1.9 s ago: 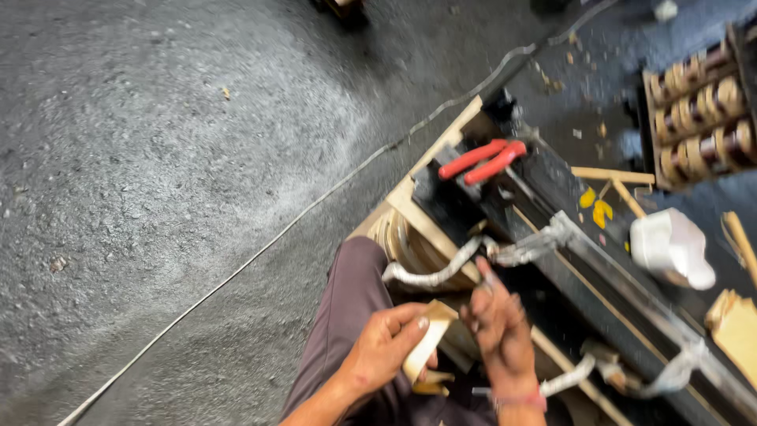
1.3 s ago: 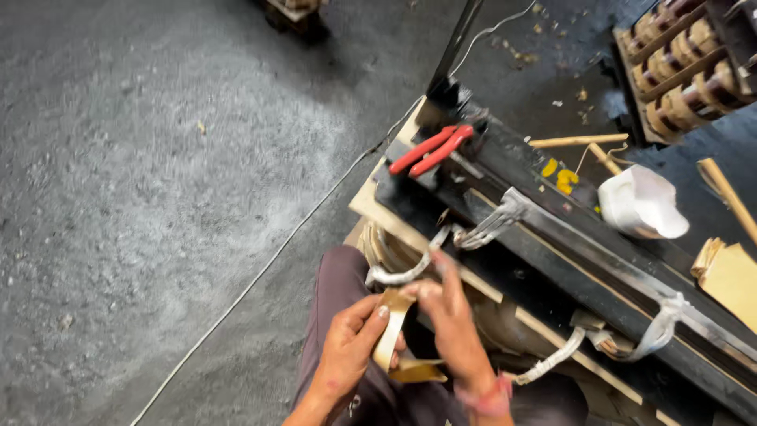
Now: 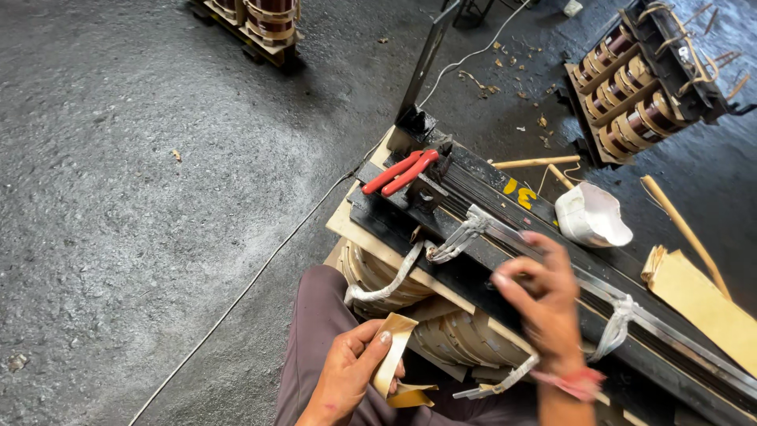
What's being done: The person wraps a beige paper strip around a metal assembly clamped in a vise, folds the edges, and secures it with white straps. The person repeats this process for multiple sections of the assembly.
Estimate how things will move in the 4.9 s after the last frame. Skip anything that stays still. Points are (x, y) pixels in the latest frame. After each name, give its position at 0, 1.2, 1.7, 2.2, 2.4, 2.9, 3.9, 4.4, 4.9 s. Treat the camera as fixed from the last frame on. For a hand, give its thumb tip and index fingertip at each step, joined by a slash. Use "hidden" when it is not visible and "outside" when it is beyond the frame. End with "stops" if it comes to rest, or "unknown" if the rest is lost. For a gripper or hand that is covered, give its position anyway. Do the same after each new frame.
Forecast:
beige paper strip: (392, 355) (388, 349) (385, 338) (376, 320) (370, 318) (460, 303) (438, 272) (439, 282) (445, 274)
left hand: (388, 332)/(406, 328) (382, 326)/(402, 321) (379, 311)/(397, 305) (368, 298)/(386, 300) (362, 298)/(379, 294) (407, 260)/(411, 242) (423, 249)/(427, 238) (422, 254)/(423, 247) (432, 271)/(430, 262)
right hand: (502, 272)/(528, 231) (473, 250)/(452, 233) (422, 295)/(461, 247) (460, 282)/(420, 261) (527, 304)/(455, 260) (489, 276)/(487, 271) (436, 279)/(448, 273) (436, 278)/(442, 278) (438, 274)/(446, 268)

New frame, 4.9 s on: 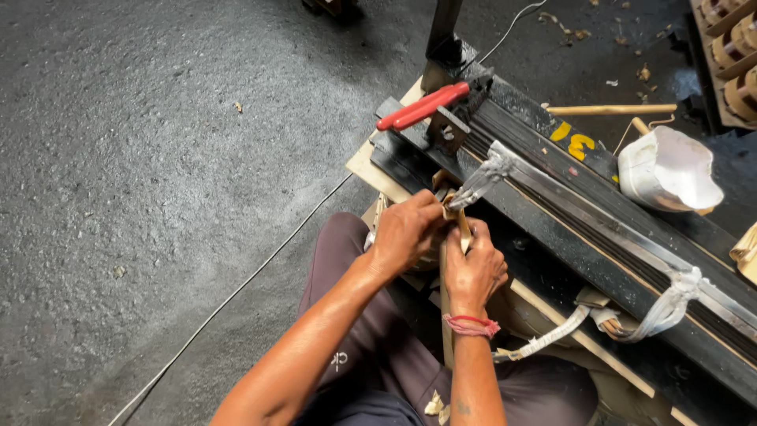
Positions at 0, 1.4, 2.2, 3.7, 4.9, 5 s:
beige paper strip: (461, 230) (383, 310) (391, 303) (514, 202) (432, 242) (426, 241)
left hand: (445, 225)/(444, 215) (433, 233)/(457, 206) (447, 222)/(457, 202) (434, 214)/(449, 194) (432, 234)/(455, 211) (432, 239)/(456, 214)
right hand: (455, 230)/(465, 224) (414, 230)/(426, 223) (450, 210)/(489, 213) (452, 227)/(463, 221) (402, 242)/(415, 240) (401, 236)/(415, 231)

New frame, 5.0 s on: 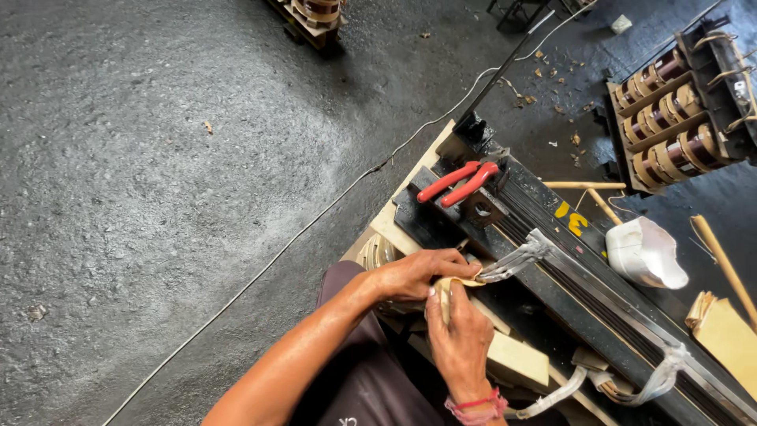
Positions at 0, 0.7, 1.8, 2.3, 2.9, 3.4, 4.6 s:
beige paper strip: (454, 293) (430, 324) (504, 300) (562, 370) (499, 279) (502, 285) (384, 255)
left hand: (457, 290)/(480, 268) (476, 270)/(468, 256) (467, 269)/(474, 240) (475, 275)/(493, 263) (470, 263)/(479, 255) (464, 299)/(456, 261) (465, 271)/(469, 257)
right hand: (434, 290)/(445, 284) (481, 254)/(523, 268) (499, 307)/(510, 301) (489, 295)/(507, 281) (504, 288)/(512, 281) (507, 293)/(516, 288) (465, 269)/(520, 263)

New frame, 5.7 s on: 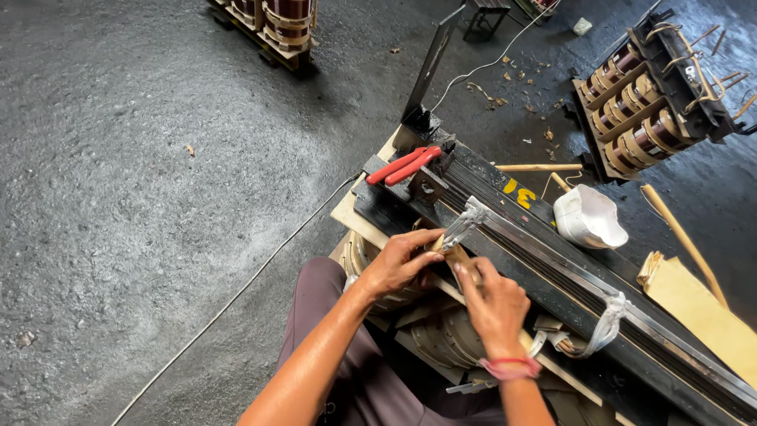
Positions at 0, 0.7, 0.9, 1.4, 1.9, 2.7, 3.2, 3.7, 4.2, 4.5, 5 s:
beige paper strip: (458, 258) (436, 304) (395, 209) (436, 193) (462, 256) (452, 270) (451, 205) (476, 253) (463, 258) (462, 260) (468, 257)
left hand: (443, 255)/(449, 227) (439, 259)/(438, 239) (433, 242)/(432, 236) (433, 237)/(442, 219) (436, 244)/(459, 237) (436, 247)/(445, 237) (442, 231)/(446, 226) (464, 224)/(455, 234) (449, 243)/(444, 222) (445, 246)/(444, 230) (453, 247)/(460, 237)
right hand: (457, 265)/(468, 262) (447, 270)/(445, 271) (442, 234)/(486, 235) (463, 248)/(477, 225) (459, 265)/(481, 243) (465, 260)/(462, 259) (480, 244)/(500, 233) (480, 258)/(483, 256) (492, 267)/(503, 262) (560, 233)/(576, 222) (558, 232)/(571, 224)

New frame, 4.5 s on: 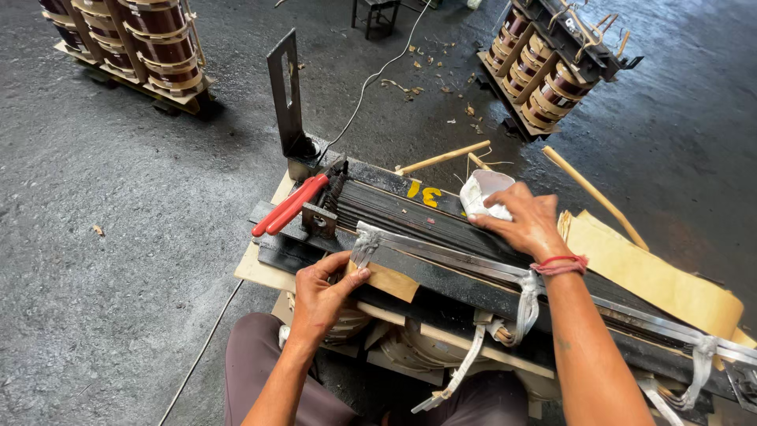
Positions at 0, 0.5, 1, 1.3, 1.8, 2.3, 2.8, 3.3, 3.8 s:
beige paper strip: (386, 280) (393, 275) (393, 281) (386, 270) (397, 280) (397, 274) (361, 267) (391, 282) (356, 274)
left hand: (365, 272)/(362, 255) (375, 270)/(381, 256) (385, 275)/(386, 271) (385, 270)/(384, 269) (386, 273)/(389, 265) (388, 268)/(391, 254) (336, 266)/(344, 274) (359, 271)/(366, 268) (363, 291)/(359, 271)
right hand: (475, 223)/(489, 208) (478, 221)/(490, 208) (401, 319)/(415, 290) (402, 313)/(410, 297) (413, 301)/(412, 294) (407, 282)/(403, 290) (383, 290)/(382, 290) (394, 292)/(399, 285) (359, 297)/(370, 303)

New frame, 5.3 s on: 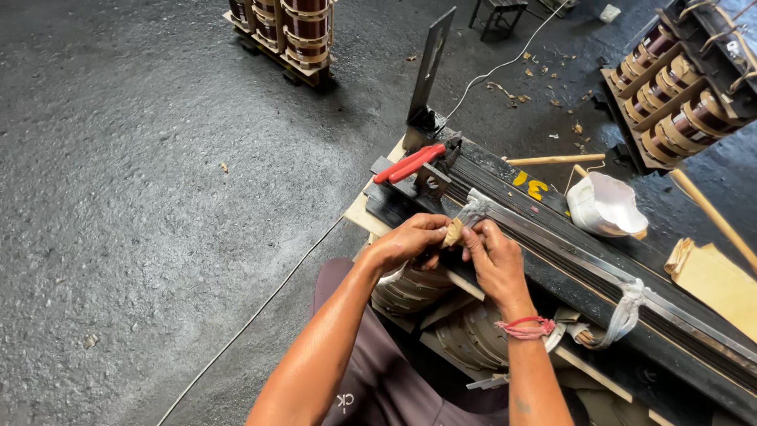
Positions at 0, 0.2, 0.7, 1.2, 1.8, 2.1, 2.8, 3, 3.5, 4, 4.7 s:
beige paper strip: (453, 232) (453, 232) (458, 231) (451, 231) (451, 226) (450, 234) (451, 232) (447, 232) (449, 232) (441, 232) (431, 231)
left hand: (449, 233)/(459, 240) (444, 250)/(449, 218) (453, 242)/(448, 221) (449, 240)/(453, 226) (443, 226)/(451, 227) (435, 220)/(446, 231) (459, 252)/(452, 228) (456, 242)/(449, 225) (451, 240)/(446, 218) (443, 228)/(448, 229) (428, 212)/(432, 228)
right hand: (464, 230)/(470, 237) (463, 234)/(474, 242) (481, 239)/(477, 244) (456, 227)/(462, 241) (436, 285)/(458, 235) (434, 282)/(444, 229) (456, 277)/(469, 232) (453, 283)/(461, 243) (448, 287)/(458, 255) (451, 231)/(465, 236) (692, 270)/(709, 266)

